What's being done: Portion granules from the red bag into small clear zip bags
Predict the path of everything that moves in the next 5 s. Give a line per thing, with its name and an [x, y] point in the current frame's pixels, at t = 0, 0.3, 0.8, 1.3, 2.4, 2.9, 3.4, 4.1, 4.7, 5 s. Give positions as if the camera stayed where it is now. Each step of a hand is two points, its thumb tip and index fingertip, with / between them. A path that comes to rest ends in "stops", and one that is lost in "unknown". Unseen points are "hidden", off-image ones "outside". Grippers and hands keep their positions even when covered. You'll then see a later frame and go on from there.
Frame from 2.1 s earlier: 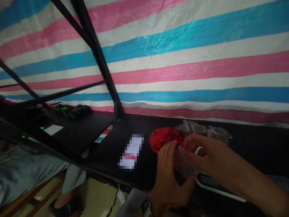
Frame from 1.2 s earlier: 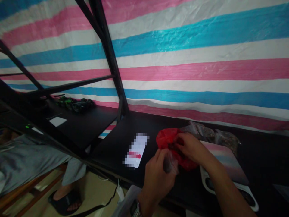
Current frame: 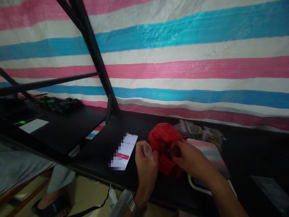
small clear zip bag: [148, 152] [150, 154] [148, 152] [150, 162] [139, 157] [145, 149] [138, 150] [133, 154] [127, 164] [172, 168]
small clear measuring cup: [172, 153] [169, 142] [169, 147] [167, 149] [159, 148] [162, 145] [161, 153] [160, 154] [162, 153] [163, 152]
red plastic bag of granules: [165, 148] [162, 146] [159, 149] [158, 144] [159, 143] [161, 139] [158, 144] [158, 146] [160, 148] [160, 145]
left hand: [154, 151]/[150, 151] [154, 152]/[150, 150] [154, 152]/[149, 147] [160, 158]/[144, 158] [142, 154]/[134, 153] [148, 154]/[142, 146] [146, 148]/[134, 145] [145, 146]/[131, 149] [140, 153]/[125, 159] [175, 166]/[167, 158]
right hand: [176, 154]/[172, 151] [172, 143]/[168, 140] [175, 154]/[169, 151] [172, 156]/[167, 152] [163, 153]/[161, 147] [164, 149]/[161, 144] [162, 158]/[160, 155] [160, 160]/[158, 156] [164, 154]/[163, 156] unknown

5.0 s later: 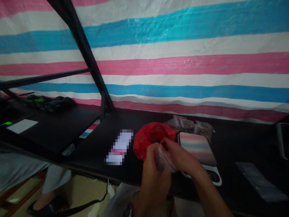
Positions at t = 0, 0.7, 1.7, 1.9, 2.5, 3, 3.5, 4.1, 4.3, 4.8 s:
small clear zip bag: [165, 160] [145, 151] [151, 149] [150, 148] [150, 157] [146, 150] [144, 151] [150, 149] [148, 149] [145, 150]
small clear measuring cup: [158, 146] [160, 143] [155, 142] [152, 144] [160, 143] [161, 146] [158, 148] [153, 144] [149, 145] [159, 138]
left hand: [168, 157]/[160, 151] [152, 144]/[150, 149] [155, 149]/[154, 140] [156, 149]/[152, 140] [150, 152]/[148, 150] [153, 148]/[146, 146] [149, 145]/[143, 145] [155, 144]/[151, 143] [155, 145]/[150, 142] [149, 145]/[146, 145]

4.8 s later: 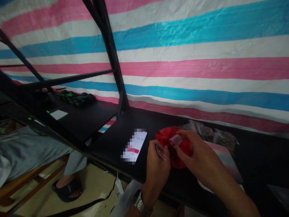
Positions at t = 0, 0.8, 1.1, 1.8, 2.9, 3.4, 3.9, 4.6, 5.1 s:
small clear zip bag: [160, 151] [159, 156] [154, 154] [160, 155] [162, 153] [156, 154] [164, 156] [159, 152] [161, 163]
small clear measuring cup: [176, 141] [173, 150] [174, 151] [175, 144] [167, 145] [180, 146] [175, 149] [175, 146] [173, 149]
left hand: [165, 147]/[162, 146] [164, 156]/[159, 151] [162, 152]/[155, 150] [165, 149]/[162, 150] [171, 150]/[163, 146] [163, 149]/[156, 148] [167, 155]/[160, 150] [165, 154]/[158, 147] [165, 159]/[155, 154]
right hand: [177, 147]/[173, 136] [178, 155]/[173, 149] [175, 154]/[171, 150] [177, 143]/[174, 143] [172, 152]/[167, 138] [182, 150]/[177, 142] [180, 151]/[175, 145] [180, 149]/[175, 142] [179, 152]/[173, 144]

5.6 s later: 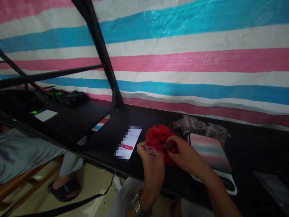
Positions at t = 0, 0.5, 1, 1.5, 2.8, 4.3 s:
small clear zip bag: [151, 151] [150, 154] [145, 148] [142, 146] [141, 143] [155, 143]
small clear measuring cup: [168, 146] [168, 145] [164, 143] [163, 145] [171, 141] [164, 131]
left hand: [158, 149]/[148, 145] [156, 154]/[147, 148] [155, 149]/[144, 143] [151, 147]/[140, 142] [151, 145]/[140, 137] [158, 140]/[157, 137]
right hand: [171, 152]/[166, 146] [170, 149]/[168, 144] [166, 147]/[163, 140] [166, 144]/[165, 143] [171, 142]/[168, 140] [167, 138]/[164, 127]

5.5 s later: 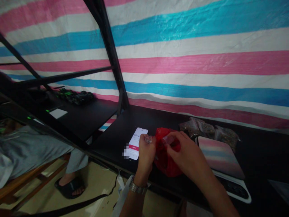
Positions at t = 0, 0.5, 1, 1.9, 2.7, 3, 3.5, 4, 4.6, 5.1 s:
small clear zip bag: [149, 142] [147, 141] [146, 141] [152, 147] [150, 150] stops
red plastic bag of granules: [168, 151] [169, 148] [167, 148] [169, 147] [166, 147] [166, 147] [165, 145] [165, 146] stops

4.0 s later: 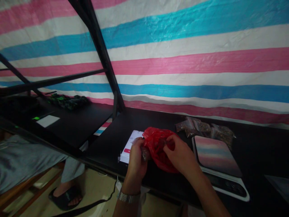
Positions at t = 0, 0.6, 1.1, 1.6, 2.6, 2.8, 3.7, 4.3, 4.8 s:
small clear zip bag: [145, 153] [146, 153] [146, 153] [145, 153] [175, 164] [194, 186] [141, 162] [147, 163] [154, 164]
small clear measuring cup: [165, 143] [164, 145] [161, 146] [161, 146] [173, 145] [173, 148] [164, 153] [175, 148] [171, 154]
left hand: [148, 140]/[143, 142] [148, 140]/[143, 142] [148, 140]/[144, 141] [148, 140]/[144, 142] [177, 165]/[179, 161] [186, 182]/[182, 164] [150, 151]/[141, 156] [155, 162]/[146, 158] [163, 163]/[153, 156]
right hand: [166, 145]/[166, 143] [164, 146]/[164, 145] [161, 147]/[161, 145] [160, 148]/[159, 144] [174, 143]/[173, 144] [176, 145]/[174, 147] [165, 150]/[166, 151] [175, 150]/[175, 149] [177, 160]/[171, 154]

